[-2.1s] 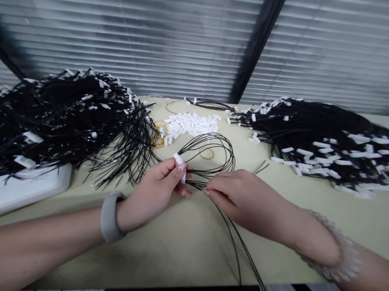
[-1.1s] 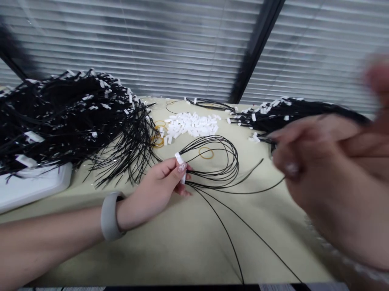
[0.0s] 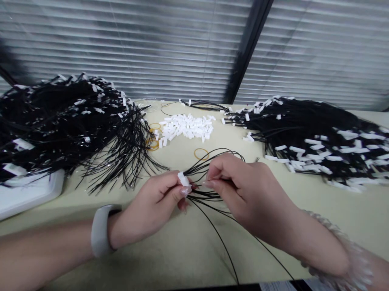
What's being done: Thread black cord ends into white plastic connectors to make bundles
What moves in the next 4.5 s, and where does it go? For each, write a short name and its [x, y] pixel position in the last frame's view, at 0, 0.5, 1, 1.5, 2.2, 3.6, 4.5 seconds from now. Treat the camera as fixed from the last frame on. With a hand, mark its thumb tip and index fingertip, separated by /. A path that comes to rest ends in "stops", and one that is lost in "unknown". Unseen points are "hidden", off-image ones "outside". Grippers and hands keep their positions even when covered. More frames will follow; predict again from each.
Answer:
black cord bundle with white connectors: [203, 176] [201, 178] [200, 178] [208, 166] [201, 159] [203, 177] [201, 178]
left hand: [187, 187]/[192, 196] [188, 186]/[191, 199] [189, 187]/[190, 199] [182, 166]/[184, 173] [173, 163]/[177, 168] [189, 176]/[191, 185] [190, 176]/[192, 187]
right hand: [213, 179]/[212, 182] [211, 179]/[211, 180] [205, 181]/[204, 183] [237, 142]/[237, 143] [211, 172]/[205, 177] [213, 173]/[207, 182] [220, 176]/[211, 182]

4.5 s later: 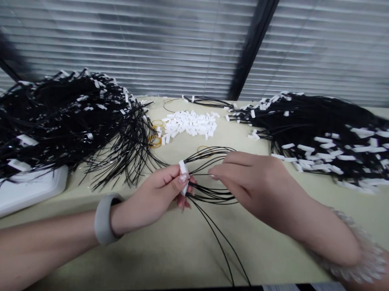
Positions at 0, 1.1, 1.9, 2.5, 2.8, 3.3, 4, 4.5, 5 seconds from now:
black cord bundle with white connectors: [205, 176] [204, 186] [206, 163] [205, 162] [209, 167] [205, 177] [203, 181] [201, 155] [194, 147]
left hand: [194, 175]/[195, 185] [196, 182]/[192, 196] [182, 163]/[186, 172] [181, 162]/[184, 172] [185, 165]/[187, 173] [190, 171]/[191, 182] [192, 176]/[192, 192] [175, 159]/[178, 165] [169, 155]/[171, 160]
right hand: [225, 175]/[215, 181] [213, 182]/[205, 188] [230, 158]/[231, 155] [255, 152]/[248, 151] [282, 117]/[287, 111] [213, 169]/[210, 177] [207, 172]/[206, 182] [238, 148]/[235, 150] unknown

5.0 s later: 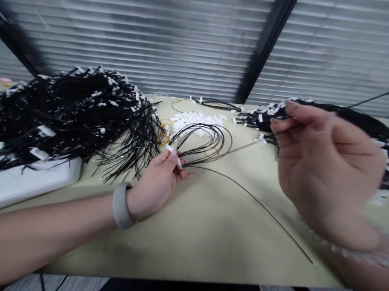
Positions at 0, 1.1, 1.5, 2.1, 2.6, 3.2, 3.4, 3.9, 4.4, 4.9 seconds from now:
black cord bundle with white connectors: [204, 147] [215, 176] [212, 185] [214, 154] [217, 165] [215, 176] [214, 179] [215, 181] [214, 183] [213, 190]
left hand: [179, 153]/[181, 158] [198, 170]/[201, 180] [203, 177]/[201, 192] [193, 159]/[194, 169] [193, 162]/[194, 171] [200, 172]/[201, 183] [202, 176]/[203, 187] [200, 175]/[201, 188] [202, 177]/[202, 189] [201, 178]/[200, 193]

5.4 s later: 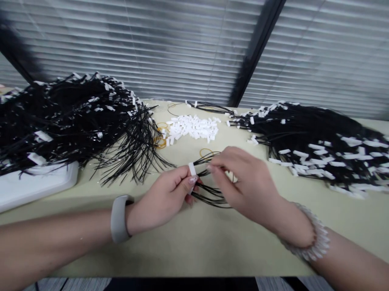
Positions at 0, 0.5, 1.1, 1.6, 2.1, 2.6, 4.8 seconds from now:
black cord bundle with white connectors: [208, 181] [239, 165] [245, 151] [242, 152] [349, 96] hidden hidden
left hand: [198, 176]/[197, 190] [202, 188]/[202, 193] [186, 220]/[206, 195] [196, 217]/[214, 207] [197, 213]/[200, 225] [199, 207]/[211, 194] unknown
right hand: [213, 170]/[208, 169] [250, 135]/[255, 132] [285, 124]/[281, 120] [278, 119]/[278, 118] outside [356, 134]/[387, 117] [327, 164]/[307, 118]

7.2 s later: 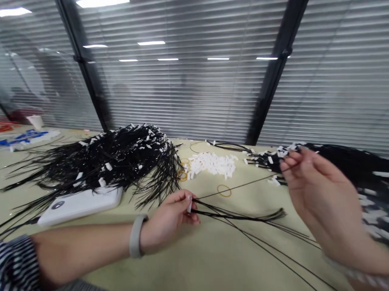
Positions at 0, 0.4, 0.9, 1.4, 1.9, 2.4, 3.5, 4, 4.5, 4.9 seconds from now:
black cord bundle with white connectors: [238, 217] [237, 217] [247, 233] [242, 260] [243, 264] [237, 238] [241, 248] [243, 251] [237, 252] [235, 253]
small white plastic connector: hidden hidden hidden hidden [185, 176] [198, 172] [204, 219] [204, 220] [205, 225] [203, 226]
left hand: [195, 198]/[194, 203] [194, 199]/[194, 203] [206, 217]/[206, 225] outside/[222, 290] outside [205, 219]/[208, 229] [209, 227]/[206, 230] [206, 227]/[204, 234] [210, 228]/[211, 232] [208, 227]/[208, 235]
right hand: [294, 159]/[297, 150] [272, 173]/[270, 166] [244, 182]/[247, 161] [188, 178]/[191, 174] [185, 178]/[187, 174] [196, 174]/[192, 169] [200, 215]/[201, 215] [216, 230]/[219, 237] [222, 230]/[233, 244] [223, 228]/[227, 242]

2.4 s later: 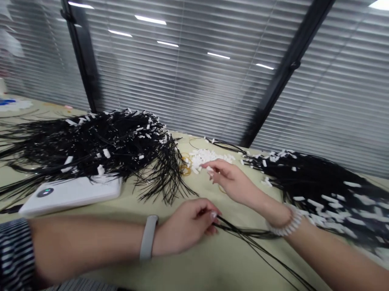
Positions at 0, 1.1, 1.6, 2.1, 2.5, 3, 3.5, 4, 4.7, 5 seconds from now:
black cord bundle with white connectors: [250, 234] [252, 242] [255, 245] [249, 246] [247, 246] [248, 255] [247, 235] [249, 235] [259, 230] [255, 229]
small white plastic connector: [210, 169] [217, 215] [216, 216] [219, 221] [216, 221] [217, 224] [216, 208] [213, 201] [215, 202] [215, 198]
left hand: [218, 215]/[220, 224] [221, 222]/[217, 225] [219, 222]/[216, 229] [224, 224]/[224, 227] [221, 223]/[221, 230] [222, 226]/[221, 233] [225, 216]/[215, 219] [219, 211]/[214, 216] [221, 212]/[213, 218] [221, 207]/[216, 214]
right hand: [208, 171]/[203, 166] [219, 212]/[216, 212] [230, 225]/[230, 232] [235, 225]/[244, 238] [234, 224]/[238, 237] [234, 229]/[237, 240] [248, 217]/[244, 223] [248, 214]/[242, 221] [285, 173]/[280, 163] [260, 187]/[255, 169]

